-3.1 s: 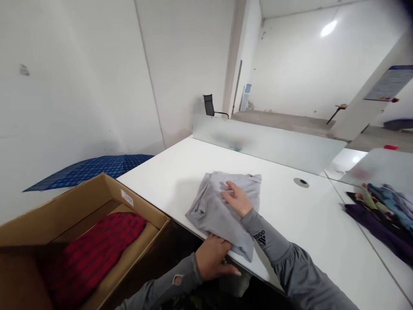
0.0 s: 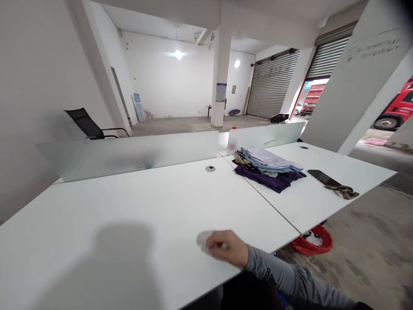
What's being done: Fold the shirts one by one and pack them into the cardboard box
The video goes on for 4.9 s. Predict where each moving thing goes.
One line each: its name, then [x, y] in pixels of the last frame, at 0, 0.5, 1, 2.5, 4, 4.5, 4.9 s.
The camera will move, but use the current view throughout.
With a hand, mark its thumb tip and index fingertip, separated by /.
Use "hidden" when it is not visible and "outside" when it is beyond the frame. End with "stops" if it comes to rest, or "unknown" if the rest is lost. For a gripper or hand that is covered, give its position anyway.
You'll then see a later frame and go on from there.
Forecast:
lavender striped button-up shirt: [268, 158] [268, 158] [281, 135] [182, 236] [198, 188] [191, 212] [182, 214]
right hand: [212, 245]/[209, 245] [267, 161]/[264, 158] [270, 162]/[270, 165] [227, 208]/[234, 208] [270, 78]/[264, 79] [211, 163]/[211, 157] unknown

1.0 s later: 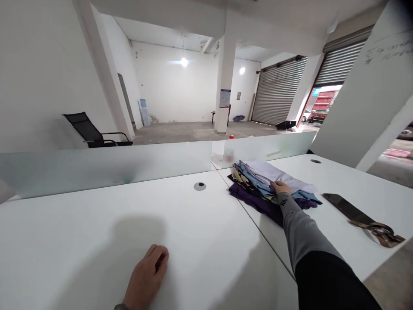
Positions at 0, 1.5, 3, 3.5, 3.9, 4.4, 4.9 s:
lavender striped button-up shirt: [279, 177] outside hidden [119, 299] [110, 302] outside outside
left hand: [166, 255]/[166, 260] outside unknown
right hand: [272, 181]/[271, 184] [198, 268]/[212, 261] [261, 65]/[254, 70] [187, 186]/[190, 177] unknown

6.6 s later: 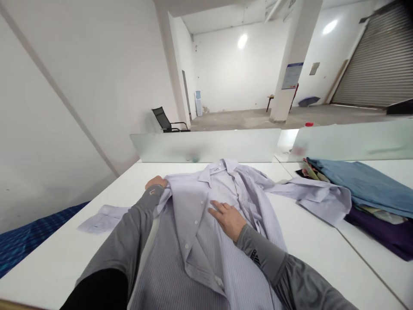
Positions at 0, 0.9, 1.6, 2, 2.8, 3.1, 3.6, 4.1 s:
lavender striped button-up shirt: [210, 231] [216, 230] [211, 236] [217, 236] [222, 234] [221, 233] [223, 230] [226, 224]
right hand: [219, 219]/[207, 212] [216, 219]/[212, 216] [208, 244]/[200, 225] [209, 244]/[201, 226] [287, 194]/[282, 190] [240, 203]/[244, 205] [260, 177]/[261, 175] [267, 172]/[264, 172]

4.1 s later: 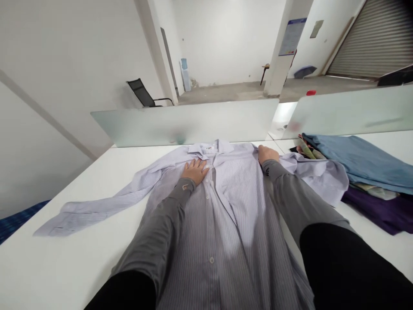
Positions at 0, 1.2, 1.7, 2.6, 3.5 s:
lavender striped button-up shirt: [216, 207] [221, 231] [219, 227] [216, 242] [217, 240]
left hand: [207, 170]/[205, 162] [226, 196]/[225, 188] [255, 219]/[255, 209] [133, 288]/[125, 271] outside
right hand: [261, 150]/[259, 150] outside/[406, 308] outside/[314, 294] outside/[339, 289] [230, 283]/[231, 285]

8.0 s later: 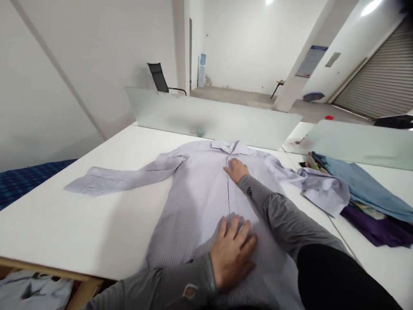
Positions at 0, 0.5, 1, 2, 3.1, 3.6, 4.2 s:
lavender striped button-up shirt: [226, 202] [227, 204] [231, 212] [232, 213] [223, 206] [230, 212] [227, 201]
left hand: [257, 259]/[256, 239] [254, 269]/[255, 240] outside [155, 234]/[152, 226] [242, 211]/[242, 197] [244, 211]/[243, 197] [234, 196]/[230, 191]
right hand: [229, 163]/[232, 158] [264, 250]/[258, 225] outside/[286, 278] [220, 251]/[211, 226] outside [296, 116]/[296, 122] [252, 178]/[255, 171]

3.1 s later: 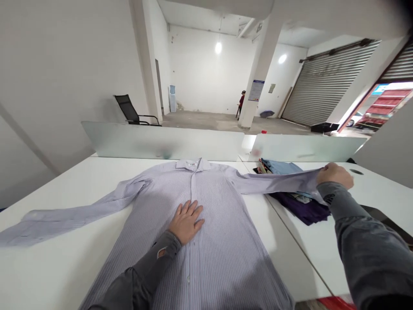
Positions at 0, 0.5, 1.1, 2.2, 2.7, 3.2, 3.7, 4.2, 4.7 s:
left hand: [202, 221]/[202, 207] [203, 220]/[203, 207] [192, 207]/[189, 204] [69, 196]/[70, 195] [79, 168]/[80, 161] [174, 196]/[183, 189] [149, 194]/[152, 193] [143, 189]/[148, 189] [168, 189]/[162, 178]
right hand: [323, 170]/[325, 168] [225, 134]/[228, 138] [212, 188]/[215, 181] [215, 186]/[214, 183] [215, 187]/[214, 183] [229, 175]/[226, 173] [209, 191]/[212, 177] [215, 181]/[217, 175] [225, 181]/[223, 180]

